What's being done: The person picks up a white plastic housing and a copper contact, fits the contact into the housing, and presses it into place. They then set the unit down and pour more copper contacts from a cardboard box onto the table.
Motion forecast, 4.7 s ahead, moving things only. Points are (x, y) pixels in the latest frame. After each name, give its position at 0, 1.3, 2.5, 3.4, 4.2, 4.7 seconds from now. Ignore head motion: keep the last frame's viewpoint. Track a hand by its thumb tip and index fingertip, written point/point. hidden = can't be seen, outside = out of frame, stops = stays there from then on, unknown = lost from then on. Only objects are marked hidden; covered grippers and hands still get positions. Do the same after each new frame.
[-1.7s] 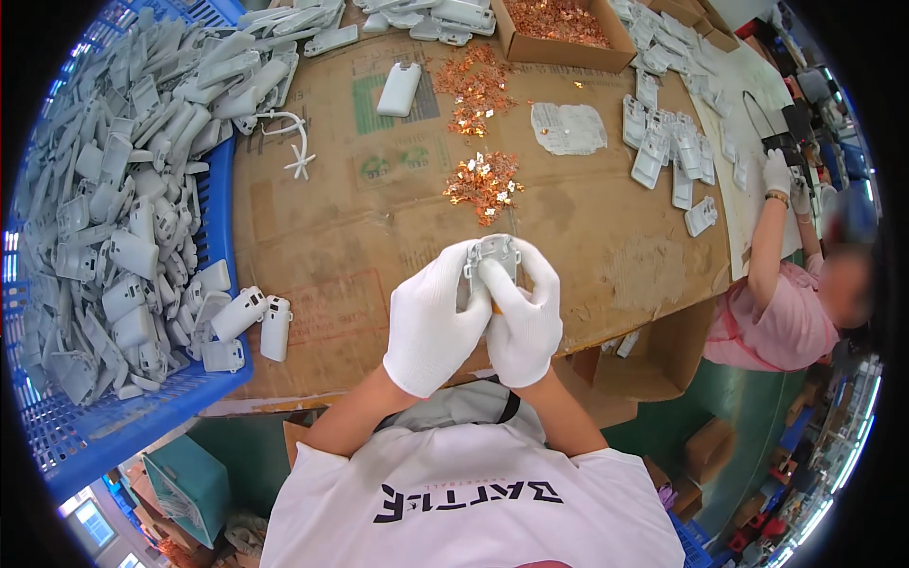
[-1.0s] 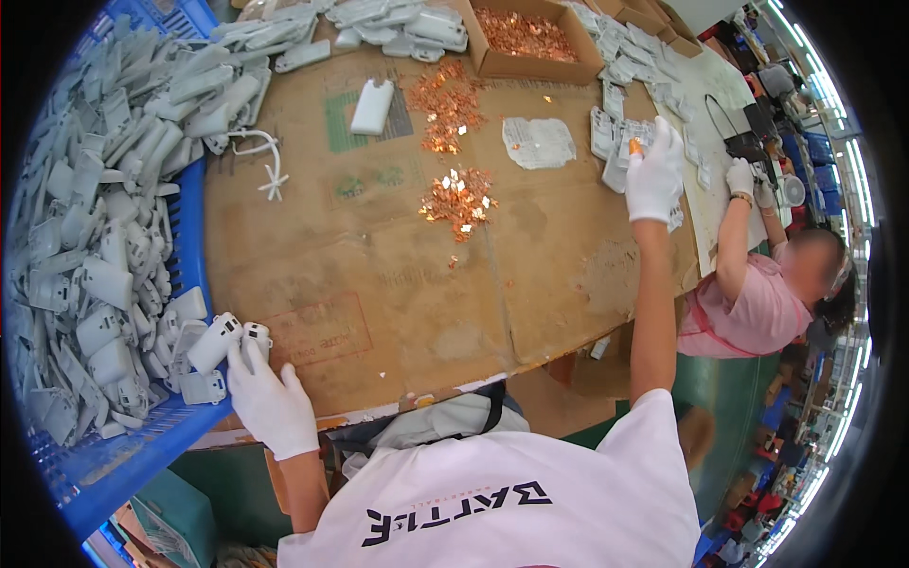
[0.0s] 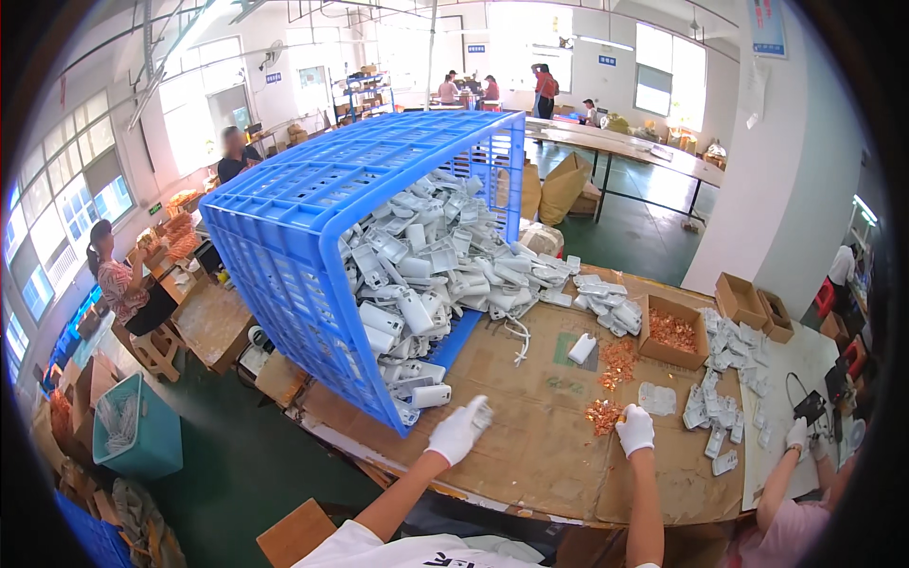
white plastic housing: (480, 415) (551, 416) (551, 464) (633, 444) (690, 388) hidden
white plastic housing: (430, 396) (430, 396) (430, 396) hidden (441, 384) (496, 408)
left hand: (474, 426)/(480, 400) (545, 417)/(548, 395) (553, 453)/(555, 441) (458, 400)/(452, 384) (430, 389)/(437, 372) (480, 410)/(487, 405)
right hand: (621, 421)/(624, 419) (559, 420)/(560, 409) (559, 453)/(559, 446) (636, 438)/(648, 422) (680, 417)/(690, 394) (523, 506)/(514, 496)

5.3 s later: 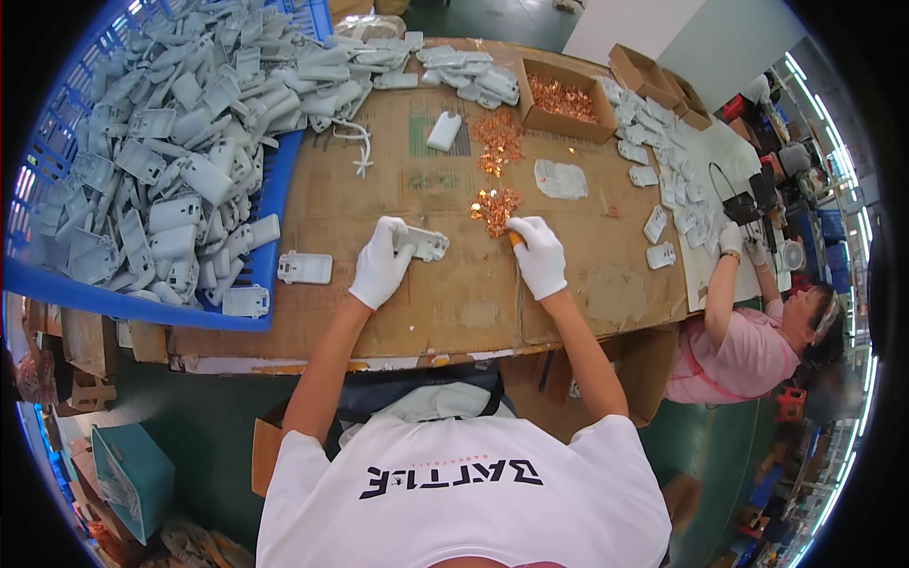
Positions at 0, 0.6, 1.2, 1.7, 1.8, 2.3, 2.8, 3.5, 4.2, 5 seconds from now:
white plastic housing: (422, 243) (433, 266) (473, 279) (463, 277) (465, 279) (471, 263) (464, 259) (457, 283) hidden hidden
white plastic housing: (305, 267) (305, 267) (305, 267) (305, 267) (305, 267) (305, 267) (305, 267) (305, 267) (305, 267) (388, 274)
left hand: (408, 249)/(399, 229) (414, 262)/(406, 261) (461, 278)/(456, 274) (463, 269)/(453, 242) (462, 272)/(455, 246) (470, 273)/(463, 254) (461, 267)/(458, 246) (450, 266)/(450, 256) (426, 269)/(425, 258) (422, 276)/(417, 255)
right hand: (518, 241)/(512, 225) (522, 254)/(521, 250) (537, 242)/(533, 240) (474, 264)/(471, 246) (470, 265)/(469, 249) (475, 262)/(475, 245) (459, 261)/(465, 246) (464, 267)/(462, 257) (438, 287)/(454, 242) (523, 241)/(524, 234)

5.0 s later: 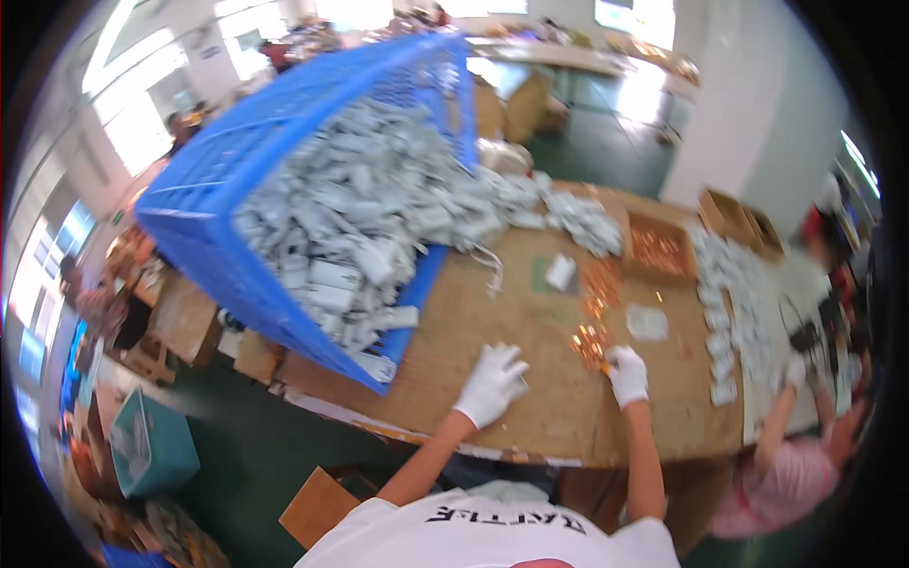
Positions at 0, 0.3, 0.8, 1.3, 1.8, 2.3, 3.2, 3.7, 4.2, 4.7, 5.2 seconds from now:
white plastic housing: (491, 378) (512, 383) (522, 370) (529, 393) (527, 409) (533, 404) (517, 371) (552, 390) (563, 390) (564, 383) (623, 363)
left hand: (518, 383)/(518, 366) (505, 383)/(493, 361) (520, 359)/(522, 342) (534, 381)/(537, 363) (533, 384)/(539, 373) (539, 382)/(544, 372) (526, 370)/(525, 354) (546, 391)/(545, 370) (559, 393)/(558, 373) (569, 386)/(567, 369) (549, 383)/(541, 357)
right hand: (606, 367)/(608, 361) (608, 366)/(610, 360) (539, 360)/(538, 349) (545, 370)/(545, 359) (549, 385)/(547, 375) (551, 388)/(555, 364) (535, 383)/(530, 363) (551, 406)/(545, 387) (564, 405)/(559, 386) (579, 396)/(570, 379) (635, 360)/(630, 350)

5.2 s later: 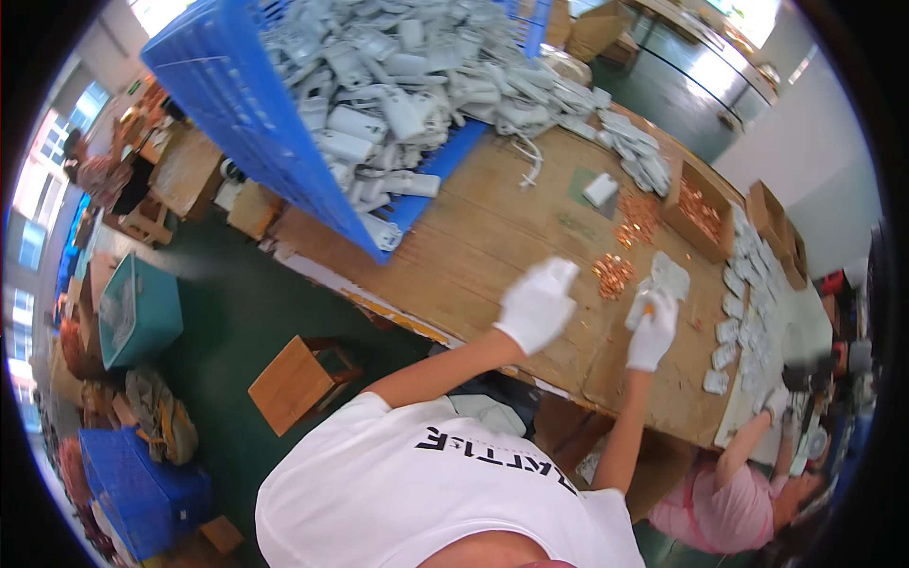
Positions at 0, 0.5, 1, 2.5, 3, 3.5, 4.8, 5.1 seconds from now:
white plastic housing: (641, 305) (729, 310) (729, 310) (729, 310) (729, 310) hidden hidden hidden
white plastic housing: (381, 231) (375, 226) (527, 288) (572, 296) (566, 306) (691, 308) (719, 329) (719, 329)
white plastic housing: (413, 185) (413, 185) (413, 185) (413, 185) (413, 185) (431, 185) (564, 302) (569, 299)
left hand: (560, 298)/(559, 266) (412, 231)/(411, 234) (509, 278)/(523, 255) (568, 295)/(581, 269) (562, 294)/(570, 285) (456, 225)/(456, 187) (553, 302)/(564, 275) (557, 304)/(569, 281)
right hand: (648, 309)/(647, 296) (624, 307)/(623, 294) (620, 305)/(617, 301) (575, 290)/(579, 276) (567, 311)/(575, 296) (684, 306)/(691, 299) (568, 299)/(576, 289) (574, 302)/(579, 291)

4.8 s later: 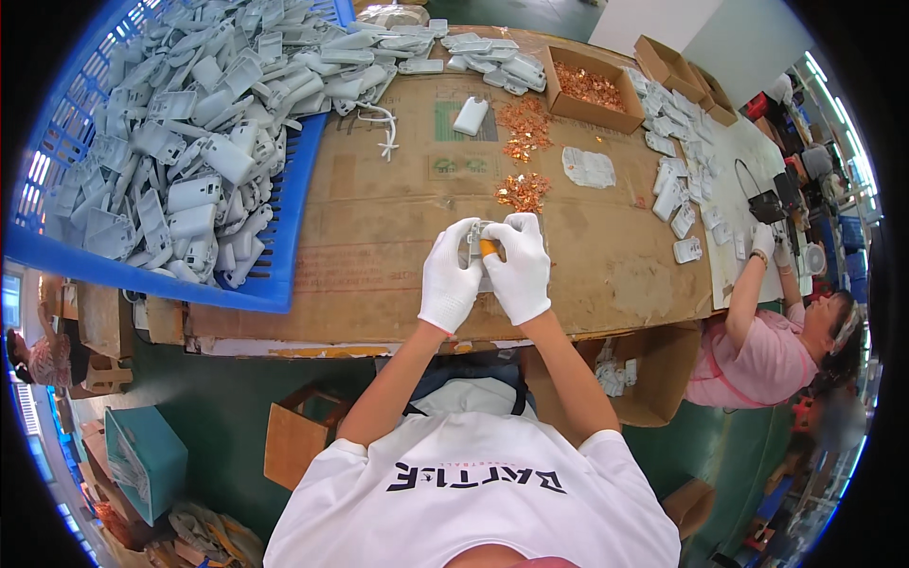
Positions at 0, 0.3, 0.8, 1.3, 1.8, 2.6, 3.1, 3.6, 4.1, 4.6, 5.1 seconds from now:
white plastic housing: (480, 256) (484, 251) (481, 262) (487, 253) (496, 252) (523, 259) (631, 197) stops
left hand: (475, 256)/(473, 223) (479, 258)/(480, 228) (475, 251)/(480, 233) (481, 240)/(478, 231) (493, 242)/(494, 224) (516, 259)/(508, 228) (423, 288)/(426, 273) (396, 310)/(402, 303) (354, 343)/(356, 340) (352, 347)/(353, 346) (391, 359)/(390, 359)
right hand: (489, 246)/(491, 233) (497, 245)/(497, 231) (493, 252)/(493, 236) (492, 260)/(494, 229) (505, 257)/(512, 229) (537, 252)/(525, 237) (626, 205)/(628, 190) (580, 239)/(583, 221) (579, 252)/(574, 237) (580, 243)/(575, 232) (590, 241)/(593, 242)

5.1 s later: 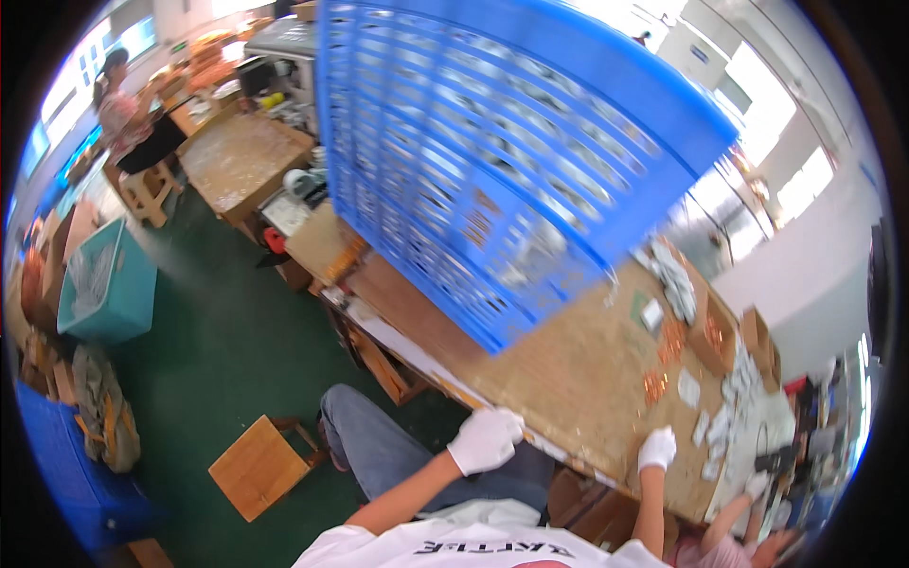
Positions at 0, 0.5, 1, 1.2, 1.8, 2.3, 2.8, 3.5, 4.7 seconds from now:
cardboard box of copper contacts: hidden hidden (173, 82) (173, 82) (173, 82) (173, 82) (178, 81) (180, 66) (86, 141)
left hand: (513, 444)/(510, 443) (467, 442)/(473, 444) (254, 481)/(260, 484) (207, 447)/(213, 452) (128, 338)/(131, 346) (103, 279)/(106, 287) (106, 220)/(106, 229) (138, 123)/(141, 126) (126, 157)/(144, 160)
right hand: (655, 441)/(655, 443) (646, 459)/(647, 456) (429, 404)/(442, 410) (310, 312)/(323, 325) (199, 196)/(203, 205) (165, 118)/(166, 122) (187, 102)/(198, 106) (198, 85)/(211, 83) (105, 174)/(107, 155)

